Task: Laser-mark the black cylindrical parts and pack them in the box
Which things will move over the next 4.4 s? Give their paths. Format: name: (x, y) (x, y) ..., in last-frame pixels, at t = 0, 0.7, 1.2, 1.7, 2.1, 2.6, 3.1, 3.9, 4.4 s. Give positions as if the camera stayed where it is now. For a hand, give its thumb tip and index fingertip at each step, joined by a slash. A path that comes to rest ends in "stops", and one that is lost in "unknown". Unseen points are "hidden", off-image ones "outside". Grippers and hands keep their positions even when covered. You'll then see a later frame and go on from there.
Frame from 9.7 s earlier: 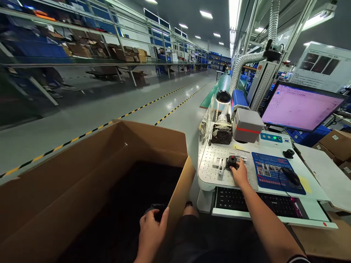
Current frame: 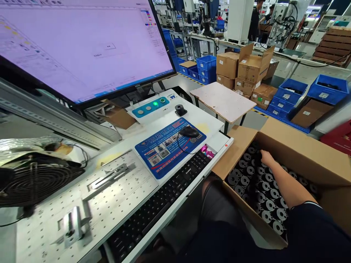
black cylindrical part: hidden hidden outside outside (81, 217) (82, 214) (83, 214) (75, 218) (75, 218)
right hand: (265, 159)/(260, 153) (250, 146)/(251, 142) outside outside/(67, 252) (89, 221)/(91, 202) (90, 218)/(91, 199) (90, 219)/(97, 199) (149, 243)/(137, 236) (150, 244)/(140, 236)

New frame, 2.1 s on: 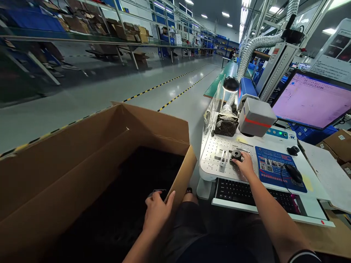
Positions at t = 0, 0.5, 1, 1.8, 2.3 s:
right hand: (234, 159)/(238, 152) (233, 158)/(237, 151) (233, 159)/(237, 153) (245, 203)/(243, 192) (244, 204)/(242, 193)

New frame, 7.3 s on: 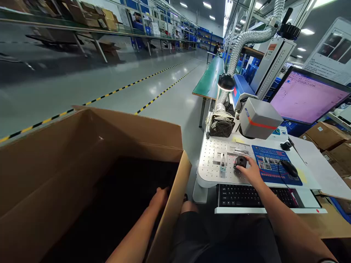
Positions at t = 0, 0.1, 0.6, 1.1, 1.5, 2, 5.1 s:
black cylindrical part: (241, 162) (238, 160) (235, 157) (234, 156) (235, 157) (236, 157) outside
black cylindrical part: hidden hidden (138, 225) (145, 233) (145, 232) (152, 235) hidden
left hand: (173, 195)/(170, 192) (170, 198)/(169, 193) (147, 227)/(133, 228) (155, 226)/(137, 228) (157, 226)/(139, 227) (166, 224)/(142, 227) unknown
right hand: (238, 166)/(242, 158) (235, 164)/(239, 155) (232, 161)/(234, 150) (234, 163)/(242, 151) (236, 164)/(244, 154) (254, 209)/(252, 195) outside

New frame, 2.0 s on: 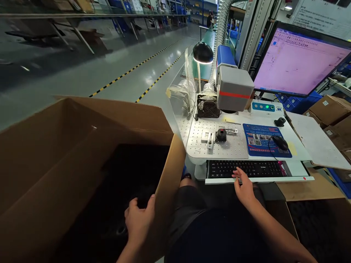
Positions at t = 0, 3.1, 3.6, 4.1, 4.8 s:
black cylindrical part: (221, 135) (292, 239) (290, 236) hidden hidden
black cylindrical part: (144, 202) hidden hidden (180, 171) (220, 172)
black cylindrical part: hidden hidden hidden (169, 171) (183, 186)
right hand: (237, 179)/(236, 168) (292, 249)/(291, 232) (293, 247)/(289, 226) (303, 206)/(302, 199) (218, 178)/(220, 164)

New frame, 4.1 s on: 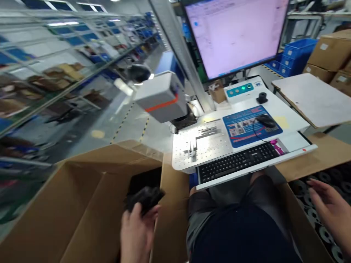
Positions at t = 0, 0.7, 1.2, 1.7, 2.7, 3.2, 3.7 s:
black cylindrical part: (151, 197) (194, 182) (195, 141) stops
black cylindrical part: (135, 202) (156, 210) (136, 222) (135, 225) (135, 224) (142, 221) hidden
left hand: (140, 200)/(147, 195) (145, 217)/(164, 207) (137, 222)/(141, 219) (133, 222)/(142, 219) (134, 222)/(141, 221) (140, 218)/(145, 219) unknown
right hand: (296, 187)/(296, 178) (193, 189)/(192, 174) (196, 146)/(193, 136) (194, 144)/(198, 132) (204, 150)/(211, 137) (224, 179)/(218, 165) (223, 179)/(216, 167)

